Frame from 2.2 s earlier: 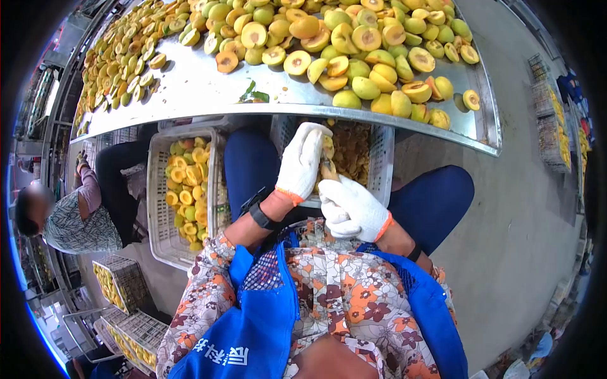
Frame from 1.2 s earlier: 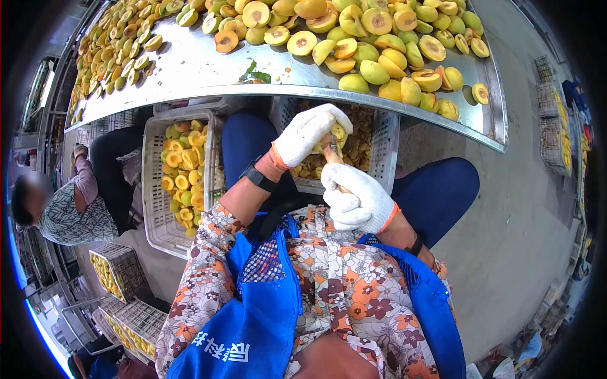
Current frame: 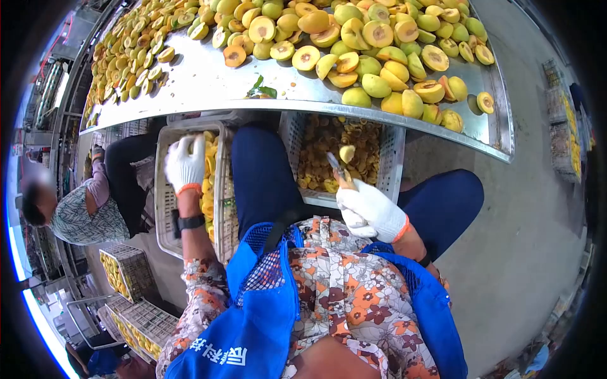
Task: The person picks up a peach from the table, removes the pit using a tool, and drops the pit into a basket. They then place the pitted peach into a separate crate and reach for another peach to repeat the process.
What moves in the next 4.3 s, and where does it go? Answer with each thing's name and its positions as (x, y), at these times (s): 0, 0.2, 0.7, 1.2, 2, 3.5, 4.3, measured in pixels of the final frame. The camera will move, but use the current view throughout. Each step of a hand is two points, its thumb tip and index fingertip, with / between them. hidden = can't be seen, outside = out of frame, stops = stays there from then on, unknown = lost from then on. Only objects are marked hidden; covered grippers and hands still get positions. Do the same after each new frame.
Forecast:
wooden-handled pitting tool: (341, 173) (335, 172) (343, 158) (334, 150) (337, 172) (330, 166) (331, 163)
yellow peach half: (305, 58) (305, 58) (307, 67) (314, 132) (326, 153) (330, 151) (336, 145)
left hand: (201, 139)/(193, 141) (241, 101)/(231, 93) (310, 67)/(294, 51) (302, 112)/(320, 111) (337, 121)/(341, 146) (337, 127)/(347, 145) (329, 116)/(344, 136)
right hand: (340, 195)/(340, 197) (334, 191)/(334, 192) (338, 180)/(339, 182) (323, 170)/(341, 156) (335, 189)/(349, 175) (329, 187)/(331, 196) (332, 180)/(331, 194)

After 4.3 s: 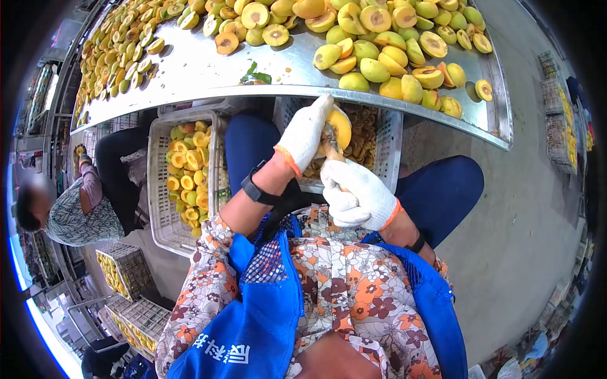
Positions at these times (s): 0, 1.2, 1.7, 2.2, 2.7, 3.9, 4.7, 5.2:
wooden-handled pitting tool: (331, 149) (345, 164) (338, 147) (338, 141) (339, 146) (335, 154) (341, 161) (353, 152)
yellow-green peach half: (326, 56) (330, 57) (307, 104) (324, 122) (330, 122) (337, 134) hidden hidden
peach pit with yellow flesh: hidden (338, 148) (334, 126) hidden hidden hidden hidden hidden
peach pit with yellow flesh: hidden hidden (307, 104) (327, 123) hidden hidden (334, 145) (349, 136)
left hand: (327, 100)/(343, 121) (333, 69)/(335, 41) (282, 87)/(300, 80) (309, 110)/(320, 100) (319, 108)/(328, 102) (321, 113)/(342, 119) (212, 104)/(199, 95) (333, 68)/(329, 55)
right hand: (332, 166)/(333, 181) (342, 182)/(352, 182) (335, 170)/(338, 167) (329, 164)/(344, 149) (330, 166)/(343, 151) (338, 170)/(334, 186) (340, 175)/(341, 180) (348, 171)/(352, 173)

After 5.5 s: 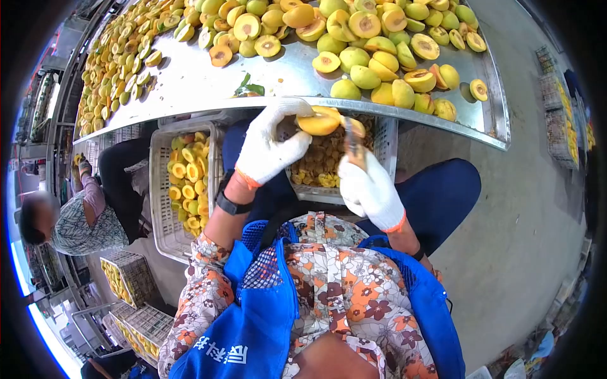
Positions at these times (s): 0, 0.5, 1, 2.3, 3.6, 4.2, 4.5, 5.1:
wooden-handled pitting tool: (354, 147) (328, 157) (328, 160) (328, 163) (324, 159) (305, 169) (342, 165) (341, 157)
orange-yellow peach half: (319, 121) (302, 134) (312, 140) (323, 142) (322, 131) (295, 129) hidden hidden
peach pit with yellow flesh: hidden hidden hidden hidden hidden (287, 152) (349, 130) hidden
left hand: (304, 140)/(307, 112) (297, 132)/(304, 106) (303, 134)/(307, 121) (313, 123)/(331, 125) (316, 115)/(333, 124) (274, 105)/(303, 115) (190, 128)/(192, 125) (336, 66)/(320, 55)
right hand: (345, 169)/(341, 164) (321, 176)/(334, 164) (319, 175)/(331, 166) (319, 181)/(320, 175) (323, 171)/(321, 186) (310, 184)/(311, 197) (339, 180)/(339, 182) (334, 182)/(341, 180)

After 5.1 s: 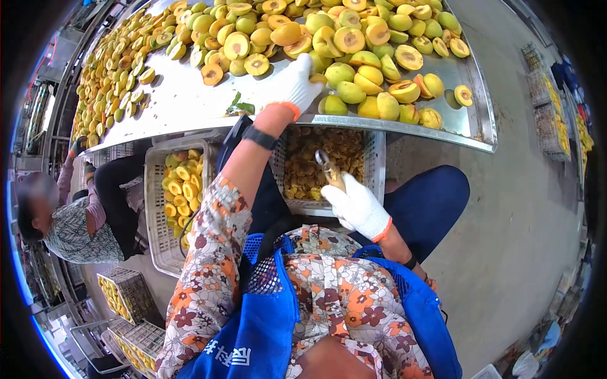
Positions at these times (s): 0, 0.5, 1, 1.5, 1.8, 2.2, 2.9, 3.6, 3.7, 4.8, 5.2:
wooden-handled pitting tool: (330, 171) (324, 159) (315, 169) (311, 175) (304, 169) (342, 177) (363, 164) (325, 167) (326, 166) (330, 171) (321, 173)
yellow peach half: (317, 80) (302, 144) (307, 150) (310, 151) (302, 147) hidden hidden hidden hidden hidden hidden
green peach half: (351, 92) (351, 92) (351, 92) (351, 92) (351, 92) (351, 92) (339, 102) (306, 153) (306, 154) (317, 150) (312, 155)
peach pit with yellow flesh: hidden hidden hidden hidden (294, 153) (333, 165) (357, 147) hidden hidden hidden hidden
left hand: (323, 83)/(307, 72) (292, 121)/(308, 125) (290, 124)/(317, 137) (288, 127)/(317, 143) (285, 114)/(314, 139) (204, 131)/(208, 130) (340, 119)/(331, 92) (292, 149)/(304, 126) (292, 149)/(305, 128) (307, 151)/(312, 129) (302, 139)/(316, 125)
right hand: (324, 195)/(331, 193) (315, 177)/(329, 168) (311, 189)/(320, 178) (311, 196)/(305, 196) (310, 186)/(309, 198) (340, 194)/(343, 199) (354, 182)/(362, 175) (318, 185)/(332, 176) (318, 185)/(333, 177) (324, 186)/(336, 175) (313, 189)/(322, 178)

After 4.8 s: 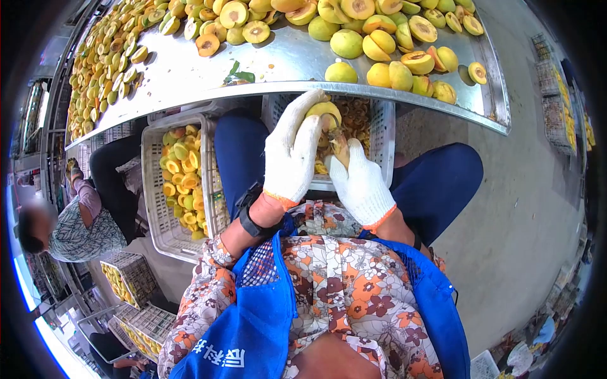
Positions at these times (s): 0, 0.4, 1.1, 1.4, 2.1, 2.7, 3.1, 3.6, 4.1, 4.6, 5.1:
wooden-handled pitting tool: (338, 143) (328, 145) (330, 145) (328, 147) (324, 157) (322, 161) (321, 150) (305, 146) (331, 154) (343, 150) (326, 140)
green peach half: (323, 119) (318, 125) (316, 123) (314, 125) (318, 130) (322, 140) (322, 125) (300, 122) hidden hidden hidden
large yellow-green peach half: (323, 27) (323, 27) (323, 27) (323, 27) (323, 27) (323, 27) (323, 27) (323, 27) (323, 27) (326, 18) (287, 107)
peach pit with yellow flesh: hidden hidden hidden hidden hidden hidden hidden (290, 128) (324, 135) (335, 130) (331, 117)
peach pit with yellow flesh: hidden hidden hidden hidden hidden hidden hidden hidden hidden (328, 18) (285, 106)
left hand: (312, 120)/(318, 95) (306, 106)/(322, 91) (303, 110)/(316, 101) (304, 111)/(317, 104) (314, 110)/(326, 119) (316, 118)/(328, 129) (320, 104)/(329, 115) (273, 86)/(304, 103) (188, 106)/(181, 106) (332, 19)/outside (280, 108)/(286, 85)
right hand: (330, 160)/(344, 148) (319, 163)/(329, 151) (321, 159)/(337, 148) (321, 163)/(334, 150) (316, 174)/(314, 172) (330, 176)/(328, 194) (325, 163)/(324, 180) (308, 161)/(309, 179) (328, 171)/(333, 171) (336, 172)/(346, 165) (317, 164)/(328, 151)

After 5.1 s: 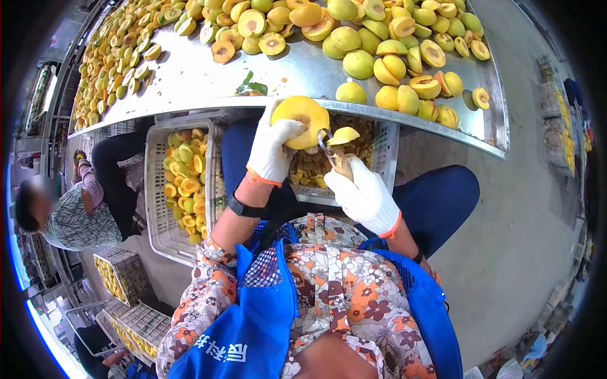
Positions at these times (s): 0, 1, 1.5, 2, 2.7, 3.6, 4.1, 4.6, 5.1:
wooden-handled pitting tool: (337, 158) (338, 163) (344, 156) (344, 170) (343, 173) (334, 170) (329, 171) (314, 163) (328, 164)
large yellow-green peach half: (301, 122) (326, 145) (328, 140) (333, 145) (333, 149) (330, 149) (331, 148) (322, 137) (231, 126)
peach pit with yellow flesh: (301, 122) (330, 145) (337, 139) hidden hidden hidden hidden (310, 146) (327, 141)
left hand: (297, 125)/(303, 102) (318, 123)/(333, 123) (320, 127)/(325, 113) (329, 131)/(335, 116) (337, 142)/(342, 127) (331, 140)/(338, 126) (327, 140)/(347, 126) (298, 126)/(329, 111) (201, 120)/(219, 111)
right hand: (327, 180)/(337, 168) (326, 201)/(325, 189) (334, 176)/(350, 164) (342, 184)/(333, 184) (338, 190)/(334, 191) (335, 183)/(333, 198) (333, 183)/(331, 199) (317, 178)/(319, 196) (326, 185)/(328, 192)

